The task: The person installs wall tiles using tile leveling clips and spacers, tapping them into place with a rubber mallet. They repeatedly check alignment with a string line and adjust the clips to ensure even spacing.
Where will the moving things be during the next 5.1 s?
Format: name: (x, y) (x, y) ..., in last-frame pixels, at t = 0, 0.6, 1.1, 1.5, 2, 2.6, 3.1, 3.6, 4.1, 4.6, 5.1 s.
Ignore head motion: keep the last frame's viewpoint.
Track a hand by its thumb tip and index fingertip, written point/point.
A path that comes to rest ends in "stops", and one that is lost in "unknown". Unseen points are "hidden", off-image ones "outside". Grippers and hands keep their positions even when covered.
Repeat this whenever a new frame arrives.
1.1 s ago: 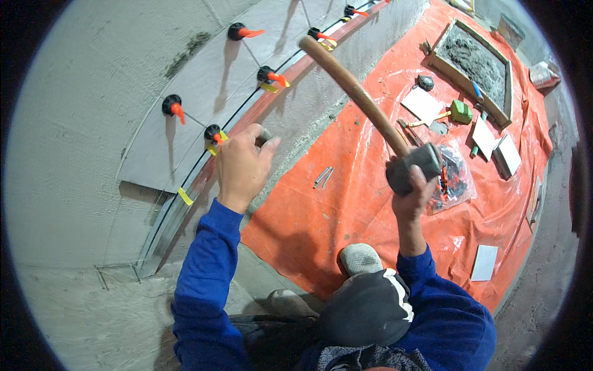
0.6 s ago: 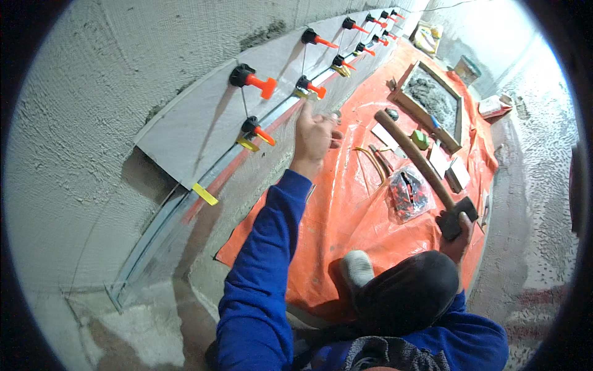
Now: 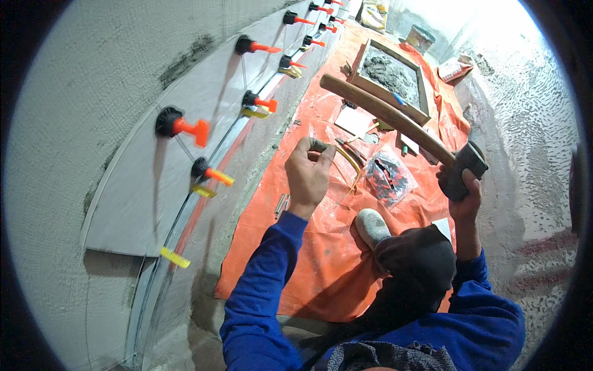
rubber mallet with wooden handle: (422, 137) (371, 97) (360, 98) (361, 97) (363, 98) (362, 107) (365, 83) (372, 79) (369, 77) stops
left hand: (330, 146)/(324, 148) (291, 79)/(295, 61) (270, 73)/(272, 52) (268, 70)/(268, 52) (268, 69)/(267, 52) (268, 71)/(267, 52) (286, 39)/(291, 28) (282, 38)/(287, 26) stops
right hand: (467, 173)/(457, 155) (404, 119)/(402, 103) (382, 121)/(383, 107) (382, 122)/(385, 107) (383, 123)/(386, 108) (394, 131)/(390, 121) (381, 105)/(384, 97) (387, 99)/(390, 94) (382, 96)/(388, 91) stops

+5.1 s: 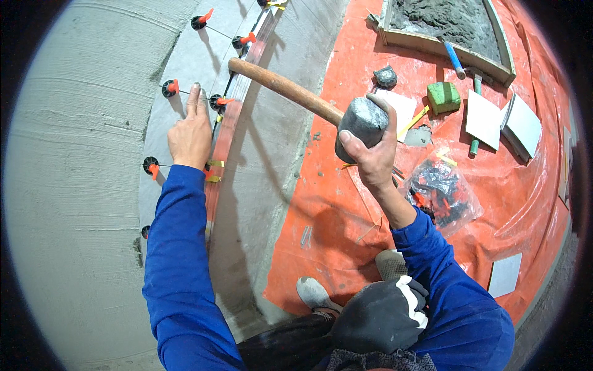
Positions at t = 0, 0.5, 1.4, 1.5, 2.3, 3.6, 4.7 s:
rubber mallet with wooden handle: (315, 104) (313, 103) (351, 126) (356, 125) (323, 56) (343, 60) (399, 168)
left hand: (195, 121)/(198, 92) (196, 120)/(198, 92) (202, 120)/(199, 94) (203, 117)/(201, 92) (216, 50)/(219, 31) (214, 51)/(219, 32) (309, 133)/(304, 105)
right hand: (342, 134)/(370, 97) (339, 133)/(366, 97) (384, 168)/(409, 129) (391, 167)/(416, 129) (342, 79)/(370, 57) (370, 95)/(396, 71) (429, 196)/(443, 163)

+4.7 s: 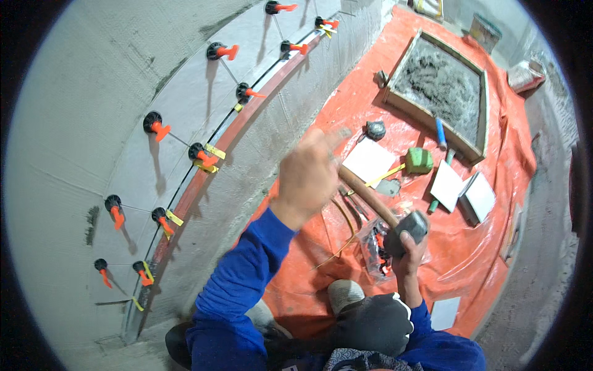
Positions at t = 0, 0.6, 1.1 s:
rubber mallet with wooden handle: (380, 209) (321, 256) (330, 253)
left hand: (333, 158)/(341, 133) (349, 268)/(366, 250) (360, 304)/(351, 280)
right hand: (404, 235)/(415, 213) (357, 284)/(377, 256) (363, 279)/(388, 255)

